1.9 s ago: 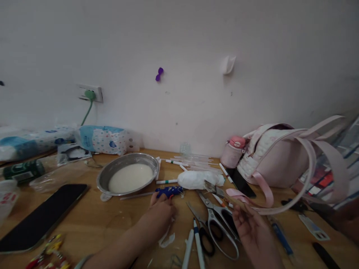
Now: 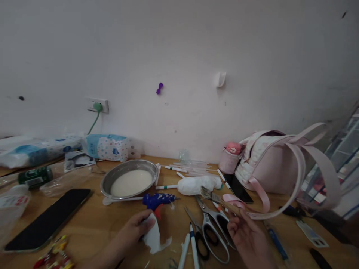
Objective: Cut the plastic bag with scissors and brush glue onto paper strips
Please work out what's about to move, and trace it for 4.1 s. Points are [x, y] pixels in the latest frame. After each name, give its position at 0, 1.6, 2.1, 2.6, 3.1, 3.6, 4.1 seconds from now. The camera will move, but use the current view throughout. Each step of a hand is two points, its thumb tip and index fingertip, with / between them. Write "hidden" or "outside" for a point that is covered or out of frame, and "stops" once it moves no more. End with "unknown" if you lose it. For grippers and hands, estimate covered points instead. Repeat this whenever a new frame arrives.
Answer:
wooden-handled paintbrush: [223, 203] [209, 215] [197, 242] [194, 237] [194, 238] [191, 247] [194, 241]
white paper piece: [152, 234] hidden [155, 262] [157, 268] stops
right hand: [238, 211]/[240, 208] [227, 216]/[230, 215] [215, 221]/[213, 223] [214, 219]/[211, 221] [213, 219]/[209, 222] [209, 220]/[205, 226] [213, 219]/[209, 223]

